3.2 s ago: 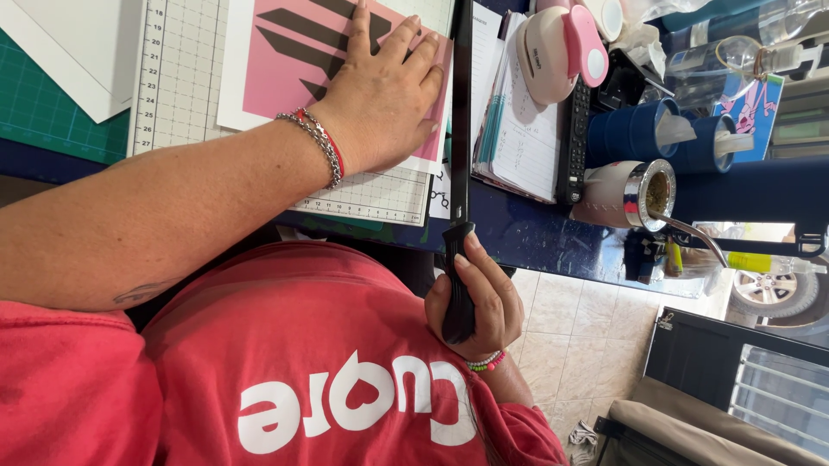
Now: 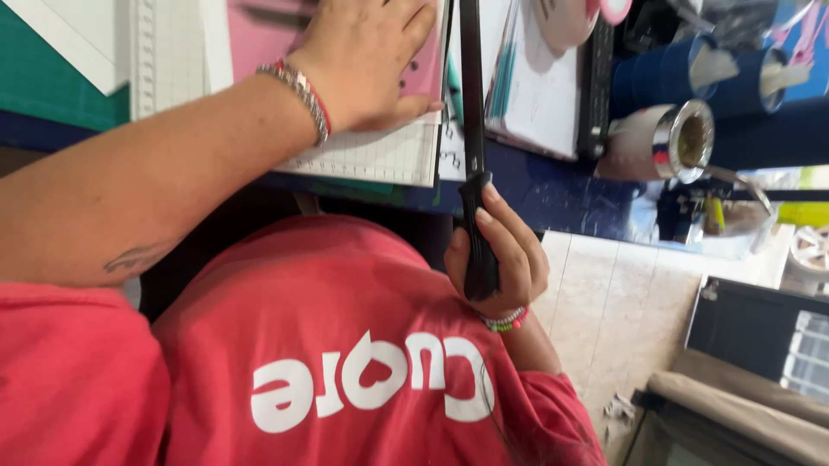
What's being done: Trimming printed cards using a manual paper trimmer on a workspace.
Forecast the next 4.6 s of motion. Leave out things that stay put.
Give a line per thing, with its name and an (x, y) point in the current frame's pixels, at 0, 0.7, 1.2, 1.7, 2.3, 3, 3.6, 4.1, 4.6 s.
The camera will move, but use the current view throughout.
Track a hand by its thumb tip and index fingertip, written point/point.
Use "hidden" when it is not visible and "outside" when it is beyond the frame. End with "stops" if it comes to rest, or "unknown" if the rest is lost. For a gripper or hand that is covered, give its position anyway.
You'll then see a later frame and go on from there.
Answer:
pink card with black crown logo: hidden (343, 64) (387, 42) (389, 34) (390, 32) (391, 33) (389, 49) (386, 67) (390, 74)
black paper trimmer blade arm: (474, 123) (488, 108) (494, 74) (481, 73) (480, 76) (478, 79) (479, 109) (474, 122) (475, 124)
right hand: (461, 232)/(484, 217) (480, 230)/(502, 211) (497, 229)/(518, 212) (485, 232)/(498, 219) (484, 232)/(495, 221) (479, 234)/(492, 221) (479, 231)/(494, 218) (477, 230)/(489, 216) (471, 221)/(487, 214)

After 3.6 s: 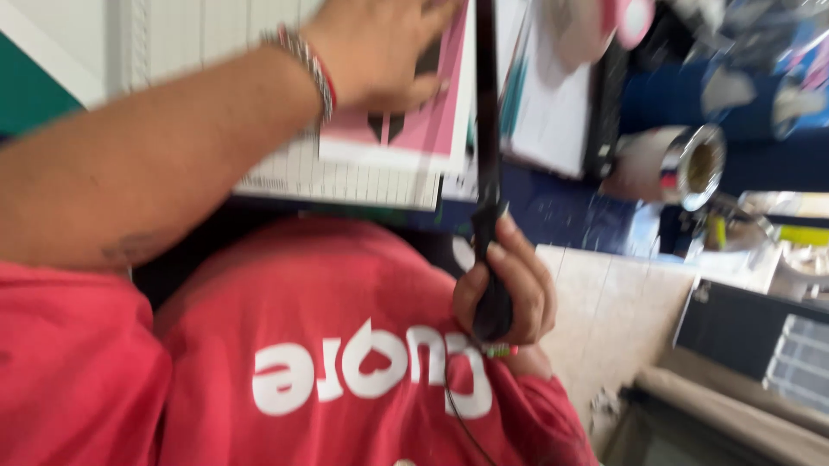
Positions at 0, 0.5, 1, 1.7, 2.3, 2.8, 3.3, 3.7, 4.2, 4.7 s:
pink card with black crown logo: (395, 62) (391, 81) (395, 86) (393, 86) (398, 84) (392, 95) (381, 81) (339, 51) (359, 43) (362, 44)
black paper trimmer blade arm: (488, 142) (483, 154) (484, 157) (484, 158) (479, 158) (445, 165) (485, 160) (498, 141) (489, 128) (486, 127)
left hand: (447, 88)/(444, 16) (443, 155)/(430, 48) (445, 149)/(421, 67) (446, 148)/(411, 74) (445, 152)/(423, 64) (445, 147)/(412, 98) (428, 123)/(365, 50) (430, 113)/(415, 61) (443, 77)/(445, 33) (443, 73)/(449, 25)
right hand: (483, 269)/(499, 255) (481, 267)/(494, 252) (476, 257)/(492, 248) (482, 261)/(495, 246) (469, 264)/(484, 251) (410, 252)/(428, 247) (467, 266)/(492, 254) (485, 263)/(504, 252) (480, 258)/(488, 251) (472, 256)/(480, 249)

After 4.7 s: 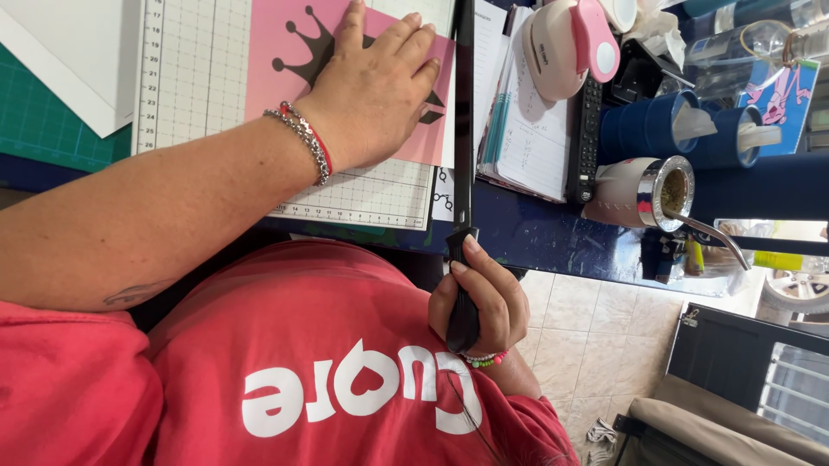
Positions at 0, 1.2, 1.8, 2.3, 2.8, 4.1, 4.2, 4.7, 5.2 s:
pink card with black crown logo: (350, 78) (347, 80) (346, 81) (346, 89) (345, 101) (337, 98) (336, 97) (325, 70) (253, 172)
black paper trimmer blade arm: (464, 155) (460, 159) (461, 160) (460, 166) (459, 173) (438, 180) (445, 174) (466, 162) (446, 127)
left hand: (426, 106)/(432, 63) (424, 103)/(428, 64) (428, 106)/(425, 64) (444, 123)/(418, 73) (440, 133)/(432, 69) unknown
right hand: (452, 277)/(459, 270) (446, 275)/(454, 269) (445, 276)/(453, 270) (446, 274)/(455, 269) (443, 274)/(455, 267) (406, 266)/(424, 266) (419, 270)/(436, 269) (436, 280)/(470, 270) (491, 269)/(494, 237)

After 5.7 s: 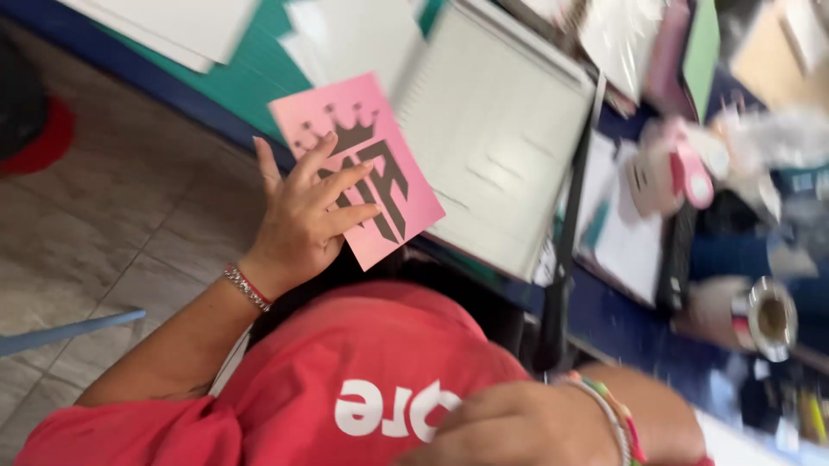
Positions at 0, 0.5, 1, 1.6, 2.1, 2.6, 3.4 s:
pink card with black crown logo: (358, 168) (312, 37) (382, 80) stops
left hand: (348, 205)/(379, 209) (303, 93)/(330, 87) (377, 125)/(403, 81) (381, 72)/(352, 19) outside outside outside
right hand: outside (471, 414)/(469, 379) (461, 308)/(455, 273) (478, 301)/(470, 261) (523, 295)/(525, 256) (554, 274)/(563, 244) (543, 266)/(549, 233)

